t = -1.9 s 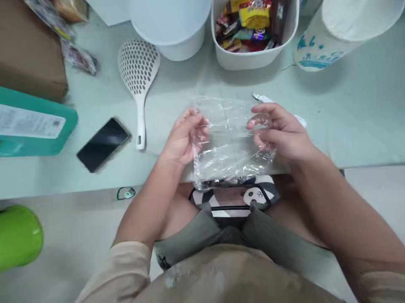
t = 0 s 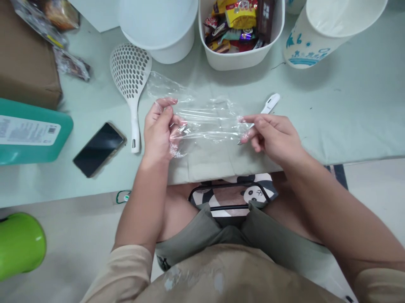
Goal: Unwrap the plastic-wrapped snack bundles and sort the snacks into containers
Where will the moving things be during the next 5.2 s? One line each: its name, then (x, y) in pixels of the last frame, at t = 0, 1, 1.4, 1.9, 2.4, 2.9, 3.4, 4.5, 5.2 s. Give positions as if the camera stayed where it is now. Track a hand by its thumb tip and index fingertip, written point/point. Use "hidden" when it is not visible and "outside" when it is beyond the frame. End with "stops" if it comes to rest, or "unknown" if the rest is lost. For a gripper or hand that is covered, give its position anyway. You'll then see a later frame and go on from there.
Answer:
clear plastic wrap sheet: (202, 120) (203, 120) (202, 120) (202, 122) (200, 121) (200, 117) (198, 113) (208, 122) (210, 128)
left hand: (173, 104)/(174, 104) (175, 104)/(177, 104) (173, 101)/(174, 104) (174, 104)/(175, 105) (171, 105)/(172, 105) (167, 99)/(170, 101) (154, 100)/(153, 92) (173, 102)/(175, 92) (171, 104)/(180, 95)
right hand: (250, 112)/(239, 123) (232, 148)/(243, 135) (241, 139)/(243, 139) (235, 139)/(244, 129) (239, 130)/(241, 132) (247, 120)/(254, 125) (266, 107)/(269, 120) (256, 119)/(248, 116) (256, 107)/(243, 120)

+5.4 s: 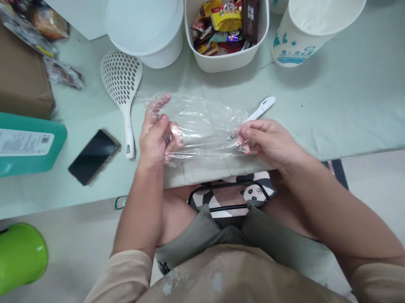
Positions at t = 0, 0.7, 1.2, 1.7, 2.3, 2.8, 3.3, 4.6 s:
clear plastic wrap sheet: (201, 129) (205, 126) (197, 124) (174, 126) (191, 122) (205, 131) (201, 153) (196, 155)
left hand: (159, 109)/(168, 98) (169, 111)/(173, 98) (161, 107)/(165, 95) (120, 102)/(123, 81) (148, 105)/(163, 96) (154, 112)/(167, 118) (175, 117)/(185, 128) (157, 119)/(175, 128)
right hand: (234, 130)/(236, 135) (239, 125)/(245, 115) (250, 116)/(251, 105) (238, 121)/(237, 136) (224, 118)/(213, 127) (233, 123)/(230, 111) (226, 128)/(225, 139) (218, 129)/(222, 135)

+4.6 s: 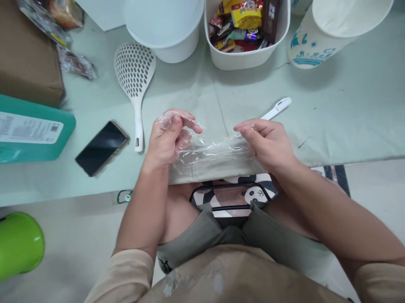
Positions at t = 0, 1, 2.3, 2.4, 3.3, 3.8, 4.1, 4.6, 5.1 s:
clear plastic wrap sheet: (210, 150) (212, 136) (225, 127) (225, 127) (232, 126) (228, 119) (235, 112) (231, 119) (232, 124)
left hand: (177, 110)/(191, 122) (169, 97)/(179, 106) (191, 116)/(199, 118) (195, 119)/(200, 116) (202, 120)/(199, 111) (193, 104)/(187, 108) (198, 104)/(192, 108) (196, 104)/(196, 105) (199, 120)/(199, 121)
right hand: (234, 126)/(236, 132) (268, 103)/(250, 112) (255, 124)/(255, 106) (255, 129)/(256, 110) (294, 100)/(266, 129) (259, 124)/(273, 108) (271, 107)/(273, 107) (261, 119)/(258, 124) (261, 125)/(255, 122)

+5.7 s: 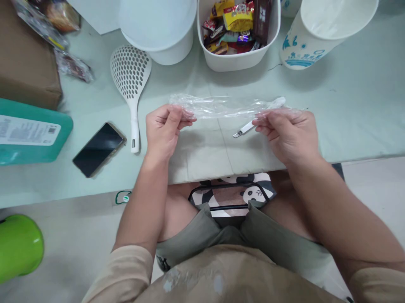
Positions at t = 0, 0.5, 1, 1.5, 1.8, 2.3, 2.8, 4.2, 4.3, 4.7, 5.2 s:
clear plastic wrap sheet: (228, 107) (225, 106) (225, 118) (225, 120) (221, 123) (214, 140) (241, 116) (229, 132) (227, 132) (247, 124) hidden
left hand: (181, 104)/(186, 117) (191, 108)/(176, 98) (200, 109)/(192, 112) (192, 125)/(191, 124) (193, 118)/(186, 118) (195, 117)/(187, 114) (225, 127)/(225, 128) (235, 123)/(224, 121) (231, 119)/(220, 123) (209, 111)/(216, 118) (152, 89)/(157, 96)
right hand: (262, 111)/(261, 120) (258, 114)/(274, 90) (253, 112)/(260, 112) (254, 120)/(254, 108) (255, 119)/(253, 133) (235, 167)/(242, 178) (264, 113)/(252, 109) (227, 140)/(215, 127) (223, 140)/(214, 123) (243, 106)/(237, 108) outside

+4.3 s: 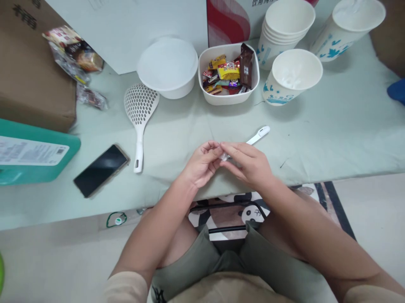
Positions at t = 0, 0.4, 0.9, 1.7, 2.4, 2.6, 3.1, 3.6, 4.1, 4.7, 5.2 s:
clear plastic wrap sheet: (224, 156) (240, 149) hidden hidden hidden hidden hidden hidden hidden hidden hidden
white utility knife: (251, 141) (251, 141) (251, 141) (251, 141) (251, 141) (251, 141) (253, 132) (226, 144) (223, 139) (218, 148) (240, 137)
brown cocoa snack bar: (92, 98) (92, 98) (92, 98) (83, 99) (172, 145) (189, 144) (204, 132) (203, 122) (210, 127) (194, 118) (171, 115)
crinkled clear plastic wrap: hidden hidden hidden hidden (177, 156) (191, 151) (205, 138) (204, 126) (210, 131) (194, 121) (177, 120)
left hand: (227, 146)/(218, 147) (208, 138)/(214, 144) (163, 123)/(166, 126) (71, 152)/(74, 152) (176, 135)/(181, 134) (183, 121)/(190, 131) (196, 119)/(202, 119) (196, 122)/(196, 116) (204, 122)/(208, 116) (186, 114)/(184, 106) (156, 110)/(165, 102)
right hand: (221, 163)/(212, 147) (236, 135)/(232, 135) (301, 41)/(288, 37) (92, 112)/(89, 104) (210, 147)/(198, 144) (253, 147)/(239, 136) (253, 138)/(250, 141) (229, 153)/(220, 142) (221, 145)/(218, 133) (218, 154)/(211, 143) (239, 145)/(235, 134)

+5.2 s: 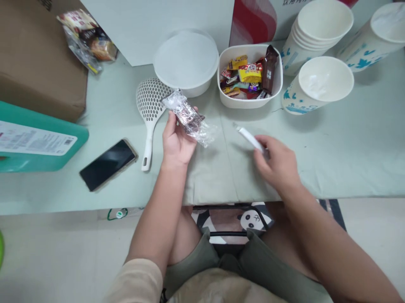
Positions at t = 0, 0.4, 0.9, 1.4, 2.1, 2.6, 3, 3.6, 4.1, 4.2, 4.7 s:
white utility knife: (256, 144) (276, 142) stops
brown cocoa snack bar: (185, 114) (222, 131) (228, 132) (224, 131) (231, 134) (235, 154) (235, 139) (244, 147) (248, 136) (246, 136) (256, 140)
crinkled clear plastic wrap: (191, 120) (223, 137) (228, 132) (224, 133) (230, 138) (232, 161) (237, 136) (246, 144) (231, 130) (230, 132) (236, 144)
left hand: (171, 108)/(181, 100) (219, 125)/(221, 118) (235, 132)/(227, 125) (228, 128)/(221, 123) (234, 130)/(228, 124) (243, 149)/(242, 148) (239, 134)/(233, 131) (239, 148)/(234, 153) (220, 126)/(218, 133) (240, 147)/(233, 139) (236, 141)/(235, 141)
right hand: (254, 152)/(250, 140) (248, 151)/(246, 147) (237, 154)/(242, 147) (239, 152)/(237, 152) (235, 174)/(233, 178) (265, 137)/(264, 142) (248, 141)/(251, 143) (238, 151)/(239, 154) (245, 145)/(249, 137) (247, 142)/(247, 134) (245, 147)/(245, 138)

